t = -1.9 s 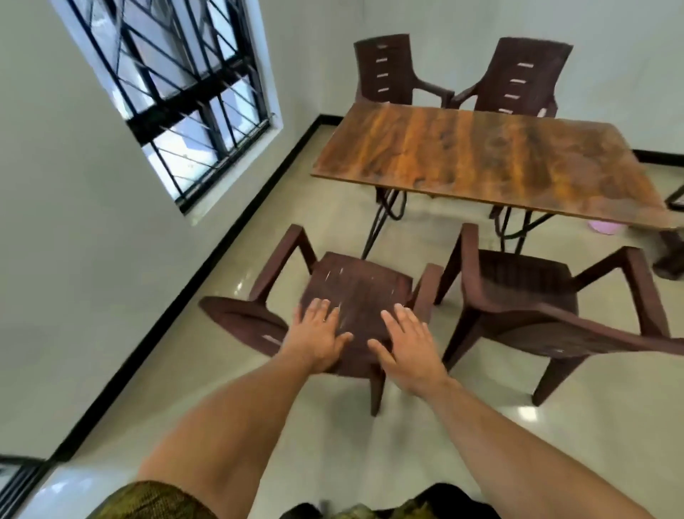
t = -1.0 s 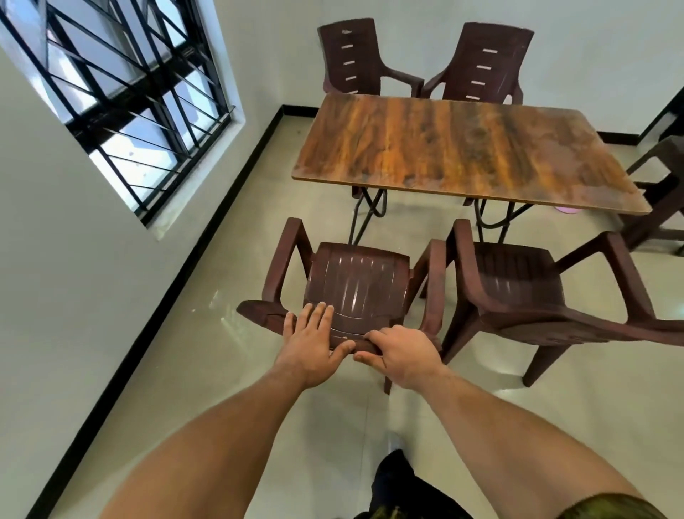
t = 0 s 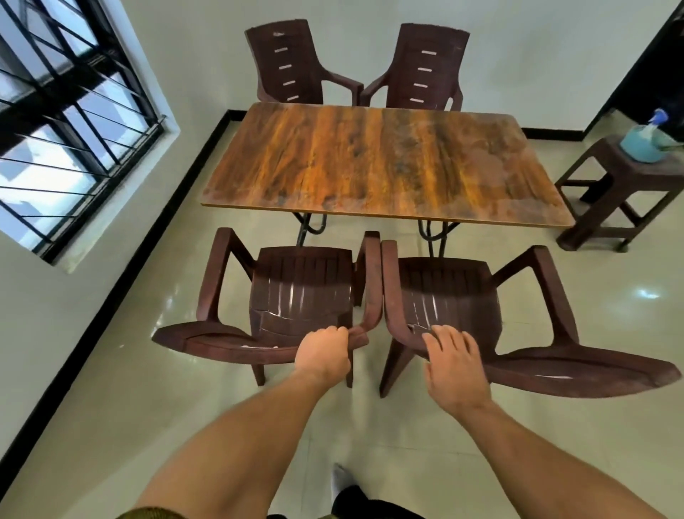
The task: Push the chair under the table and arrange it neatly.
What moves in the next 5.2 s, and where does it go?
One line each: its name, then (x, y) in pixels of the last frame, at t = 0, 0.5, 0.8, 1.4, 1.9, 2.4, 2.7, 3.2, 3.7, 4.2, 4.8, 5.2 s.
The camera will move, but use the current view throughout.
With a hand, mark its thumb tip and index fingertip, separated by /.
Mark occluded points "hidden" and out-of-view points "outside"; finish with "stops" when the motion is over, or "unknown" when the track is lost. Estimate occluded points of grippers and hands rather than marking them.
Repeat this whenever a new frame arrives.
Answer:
left hand: (339, 350)/(343, 342) (340, 360)/(348, 354) (335, 361)/(347, 352) (337, 363)/(349, 351) (342, 339)/(330, 317) (213, 295)/(207, 275) (156, 274)/(161, 255) (176, 210)/(192, 192) (218, 166)/(237, 162) (229, 116)/(248, 117) (261, 54)/(272, 52) (283, 21)/(292, 22)
right hand: (428, 371)/(430, 341) (467, 370)/(456, 364) (469, 379)/(458, 371) (450, 365)/(448, 359) (355, 318)/(367, 296) (226, 288)/(241, 263) (163, 261)/(187, 243) (189, 204)/(206, 192) (221, 167)/(237, 173) (234, 114)/(249, 121) (260, 55)/(273, 61) (266, 20)/(282, 24)

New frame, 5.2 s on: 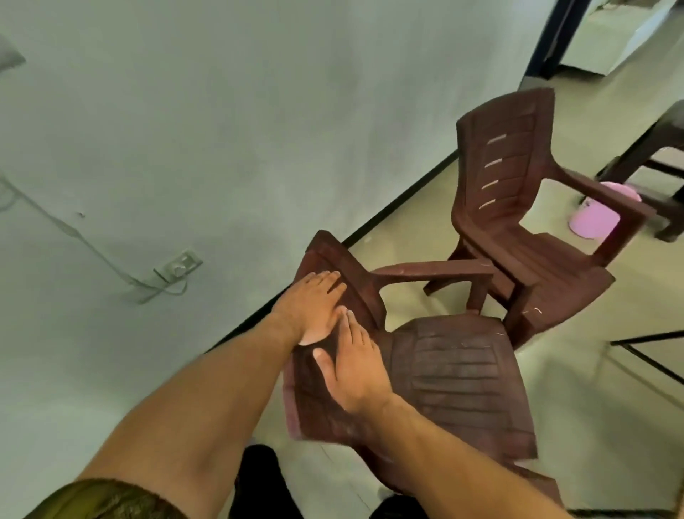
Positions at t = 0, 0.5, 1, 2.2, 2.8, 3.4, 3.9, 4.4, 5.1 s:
maroon plastic armchair: (401, 364) (386, 349) (396, 339) (476, 291) (475, 312) (496, 346) (496, 354) (503, 366) (504, 375)
left hand: (344, 302)/(345, 277) (325, 317)/(350, 299) (321, 317)/(355, 305) (420, 224)/(453, 234) (426, 218)/(460, 230) (443, 239)/(472, 261) (426, 237)/(442, 239) (429, 242)/(447, 246) (452, 183)/(492, 196)
right hand: (318, 345)/(344, 309) (276, 314)/(328, 321) (286, 311)/(311, 341) (403, 198)/(438, 243) (404, 198)/(399, 246) (424, 225)/(421, 268) (419, 225)/(422, 267) (424, 236)/(435, 275) (452, 193)/(485, 217)

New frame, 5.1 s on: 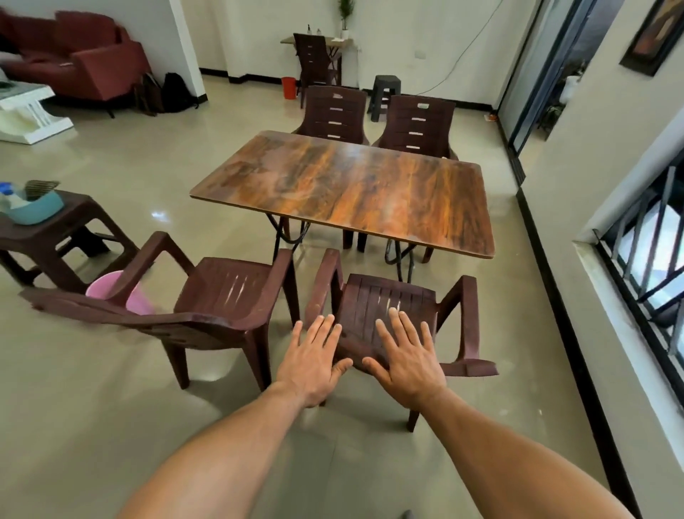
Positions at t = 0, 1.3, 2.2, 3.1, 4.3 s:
maroon plastic armchair: (203, 305) (173, 303) (212, 275) (218, 282) (222, 289)
left hand: (351, 356)/(337, 321) (115, 321)/(122, 320) (155, 268)/(158, 286) (194, 300)/(198, 295) (212, 306)/(219, 305)
right hand: (364, 353)/(378, 317) (90, 330)/(138, 330) (146, 286)/(183, 290) (237, 298)/(257, 285) (301, 317)/(298, 319)

